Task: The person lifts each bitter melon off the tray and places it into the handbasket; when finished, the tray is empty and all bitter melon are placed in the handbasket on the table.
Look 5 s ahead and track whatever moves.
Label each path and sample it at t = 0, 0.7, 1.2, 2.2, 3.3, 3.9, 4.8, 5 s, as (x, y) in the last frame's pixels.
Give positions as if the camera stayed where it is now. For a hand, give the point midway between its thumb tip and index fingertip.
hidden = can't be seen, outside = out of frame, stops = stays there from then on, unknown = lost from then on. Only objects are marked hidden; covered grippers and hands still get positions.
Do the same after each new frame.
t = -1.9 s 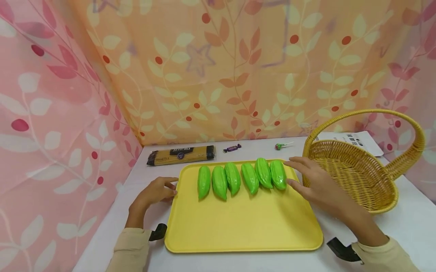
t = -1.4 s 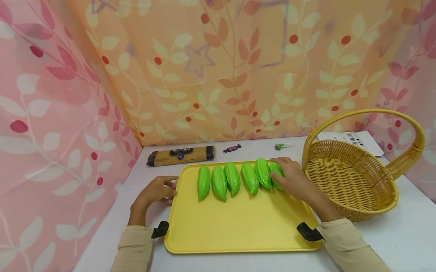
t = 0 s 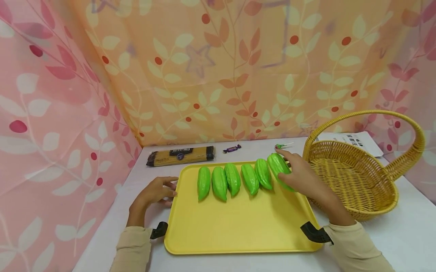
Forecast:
green bitter melon: (280, 170) (310, 167) (323, 166) (326, 160) (317, 170) stops
right hand: (276, 162) (308, 156) (324, 155) (326, 150) (316, 161) (329, 156) (302, 172) (288, 172)

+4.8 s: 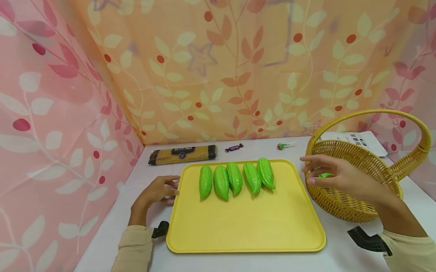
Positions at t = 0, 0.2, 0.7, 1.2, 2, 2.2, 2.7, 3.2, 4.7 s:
green bitter melon: (266, 173) (266, 173) (266, 173) (265, 174) (270, 177) (272, 179) (274, 179) (282, 173) (341, 164)
right hand: (305, 171) (291, 171) (271, 170) (266, 169) (264, 172) (264, 172) (267, 171) (275, 164) (339, 150)

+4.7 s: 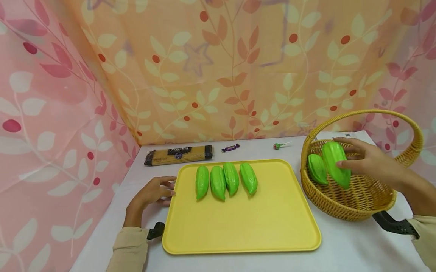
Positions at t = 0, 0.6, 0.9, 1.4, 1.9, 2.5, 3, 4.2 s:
right hand: (334, 150) (337, 149) (337, 155) (333, 157) (332, 158) (339, 154) (334, 157) (265, 170)

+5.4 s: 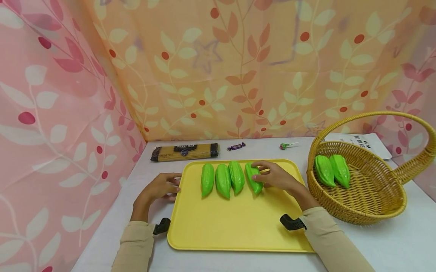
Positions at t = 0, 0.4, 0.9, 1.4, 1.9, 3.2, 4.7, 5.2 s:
green bitter melon: (253, 178) (255, 183) (262, 183) (275, 180) (305, 178) (358, 167) (359, 170) (360, 173)
right hand: (251, 171) (252, 175) (258, 172) (270, 169) (303, 164) (360, 154) (361, 160) (363, 155)

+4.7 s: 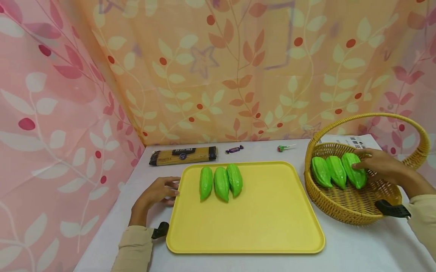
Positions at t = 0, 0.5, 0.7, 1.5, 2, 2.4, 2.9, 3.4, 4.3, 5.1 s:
green bitter melon: (234, 179) (234, 179) (234, 179) (234, 179) (234, 179) (234, 179) (234, 179) (235, 180) (243, 184) (278, 180)
right hand: (356, 160) (358, 155) (358, 153) (316, 162) (268, 167) (249, 171) (237, 174) (231, 174) (239, 173) (274, 168)

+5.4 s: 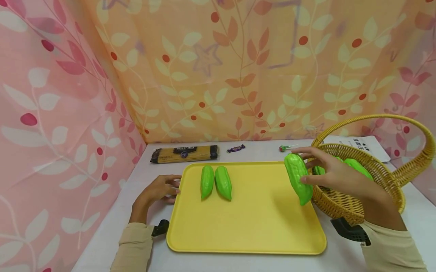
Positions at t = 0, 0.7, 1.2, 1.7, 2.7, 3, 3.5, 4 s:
green bitter melon: (298, 178) (338, 175) (343, 179) (339, 186) (339, 190) stops
right hand: (296, 165) (337, 162) (343, 167) (340, 176) (341, 168) (337, 163) (304, 167) (269, 178)

